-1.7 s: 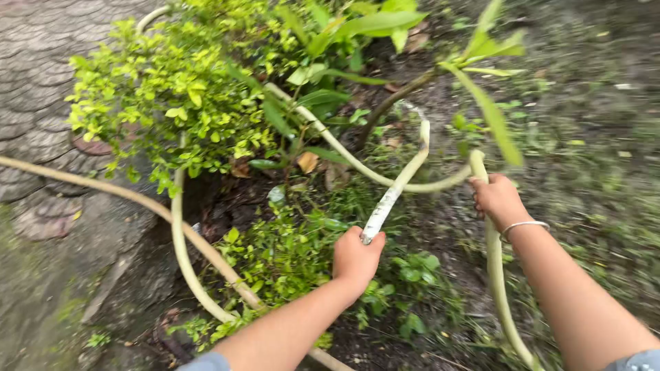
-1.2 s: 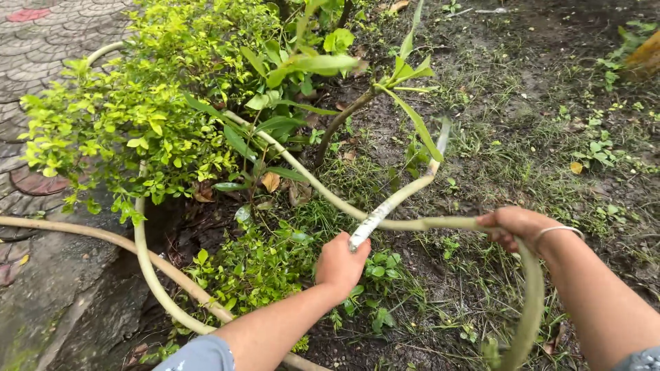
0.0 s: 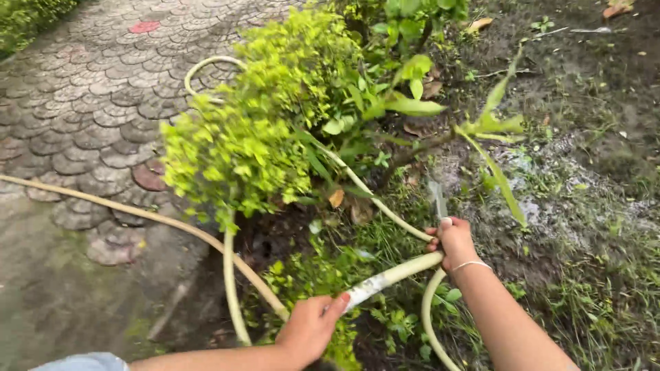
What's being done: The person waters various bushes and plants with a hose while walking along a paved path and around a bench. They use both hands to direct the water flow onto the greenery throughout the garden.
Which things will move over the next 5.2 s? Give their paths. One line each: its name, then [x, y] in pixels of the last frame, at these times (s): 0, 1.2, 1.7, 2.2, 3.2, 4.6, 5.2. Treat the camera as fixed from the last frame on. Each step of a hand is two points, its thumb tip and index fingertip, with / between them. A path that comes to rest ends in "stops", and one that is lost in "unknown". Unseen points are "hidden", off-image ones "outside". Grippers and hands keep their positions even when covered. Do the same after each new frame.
pale yellow garden hose: [390, 277] [263, 75] outside [247, 34] outside outside outside
left hand: [345, 297]/[329, 325] [2, 5]/[36, 143] outside outside/[49, 67] outside outside outside
right hand: [442, 222]/[444, 219] outside outside outside unknown

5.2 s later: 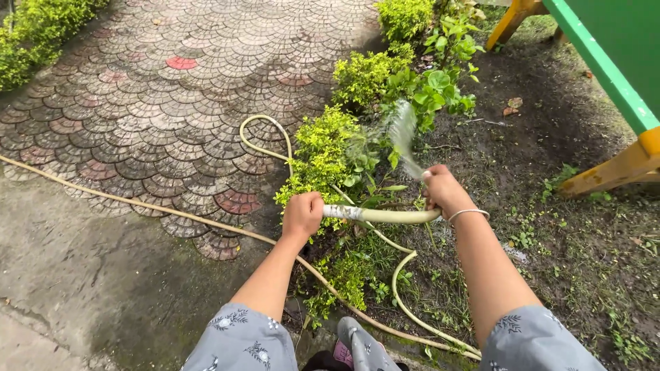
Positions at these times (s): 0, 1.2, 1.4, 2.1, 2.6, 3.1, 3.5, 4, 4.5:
pale yellow garden hose: [371, 215] [356, 215] [348, 219] [275, 162] [240, 115] [187, 95] [159, 70] [140, 27] [137, 11]
left hand: [317, 198]/[318, 209] [302, 201]/[302, 212] [294, 208]/[293, 220] [218, 152]/[222, 159] [186, 106]/[193, 112] [134, 85]/[142, 91] [106, 58]/[113, 68] [78, 14]/[87, 23] [78, 0]/[85, 11]
right hand: [430, 170]/[431, 171] [407, 165]/[408, 164] [402, 166]/[405, 166] [341, 113]/[347, 115] [299, 76]/[306, 77] [241, 49]/[247, 49] [200, 25]/[206, 27] outside outside

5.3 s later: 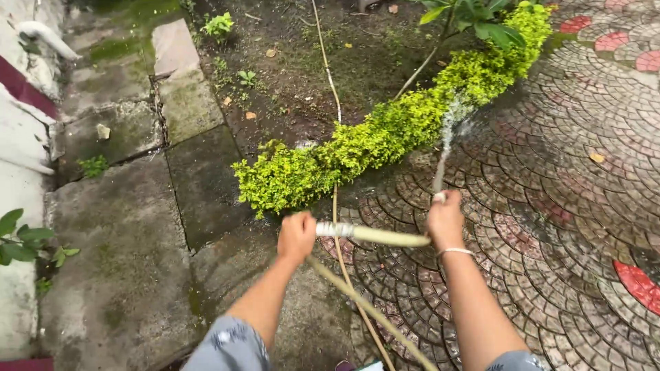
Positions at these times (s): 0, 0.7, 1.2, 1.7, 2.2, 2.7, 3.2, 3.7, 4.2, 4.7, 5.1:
pale yellow garden hose: [363, 234] outside [321, 362] [294, 336] [214, 315] [247, 355] outside outside outside outside outside
left hand: [309, 216]/[313, 225] outside outside [238, 361]/[243, 368] [161, 340]/[172, 347] outside outside outside outside outside outside
right hand: [439, 194]/[442, 195] [325, 285]/[327, 277] [344, 266]/[346, 261] [331, 252]/[336, 248] [269, 250]/[276, 244] [247, 266]/[251, 259] [267, 286]/[270, 280] [302, 301]/[304, 294] [301, 354]/[301, 345] outside outside

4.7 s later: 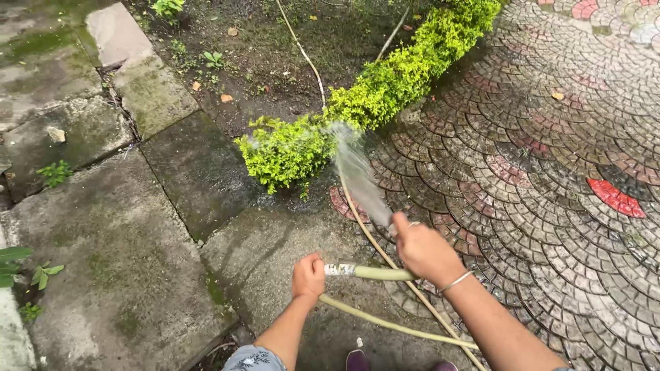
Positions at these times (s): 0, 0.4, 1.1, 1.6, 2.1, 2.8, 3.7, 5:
pale yellow garden hose: [364, 272] [367, 276] [395, 238] [426, 209] [449, 171] [442, 147] [457, 158] outside
left hand: [317, 260]/[318, 261] [319, 260]/[320, 267] [340, 223]/[340, 228] [370, 196]/[366, 204] [394, 158]/[390, 166] [392, 135]/[388, 144] [408, 145]/[404, 153] outside
right hand: [398, 231]/[400, 224] [407, 239]/[406, 230] [449, 194]/[447, 181] [481, 158]/[485, 149] [510, 121]/[514, 113] [507, 96]/[512, 86] [529, 109]/[535, 103] outside

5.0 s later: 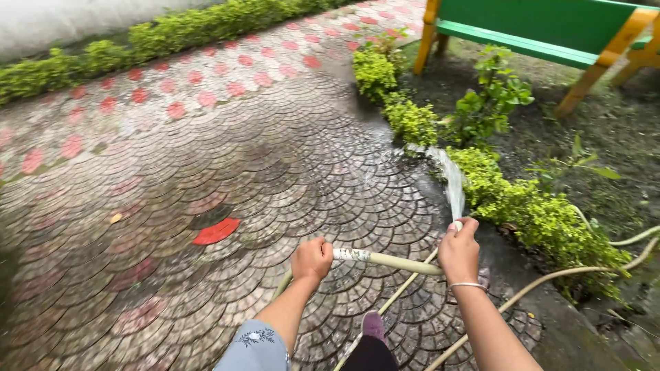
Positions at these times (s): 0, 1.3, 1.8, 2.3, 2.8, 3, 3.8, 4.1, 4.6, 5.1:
pale yellow garden hose: [379, 259] [394, 104] [385, 70] [366, 44] [361, 35] [357, 35] [353, 42] stops
left hand: [326, 243]/[323, 250] [367, 81]/[365, 87] [362, 46]/[360, 51] [346, 19]/[344, 24] [343, 9]/[341, 13] [340, 14]/[338, 18] [335, 29]/[334, 33] stops
right hand: [453, 223]/[462, 220] [433, 106]/[438, 108] [418, 75]/[422, 77] [391, 53]/[393, 56] [383, 48]/[384, 52] [377, 42]/[377, 47] stops

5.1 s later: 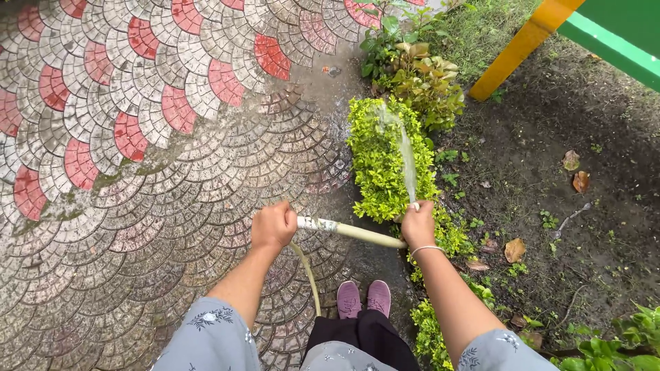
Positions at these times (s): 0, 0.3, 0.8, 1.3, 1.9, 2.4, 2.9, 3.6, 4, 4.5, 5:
pale yellow garden hose: [346, 230] [346, 233] [348, 237] [348, 239] [350, 241] [348, 241] [346, 236] [344, 236] [340, 232] [345, 233] [429, 221]
left hand: [289, 212]/[288, 216] [286, 215]/[288, 223] [292, 217]/[290, 222] [292, 217]/[293, 225] [295, 220]/[293, 225] [292, 221]/[292, 229] [289, 222]/[289, 228] [288, 225]/[288, 233] [283, 222]/[281, 227] [290, 220]/[288, 225] [302, 211]/[301, 209]
right hand: [411, 206]/[415, 206] [409, 206]/[412, 207] [410, 218]/[416, 219] [406, 221]/[410, 223] [416, 226]/[422, 228] [414, 217]/[416, 216] [422, 199]/[429, 196] [417, 195]/[424, 192] [417, 198]/[428, 196] [421, 201]/[430, 199] [425, 216]/[436, 215]

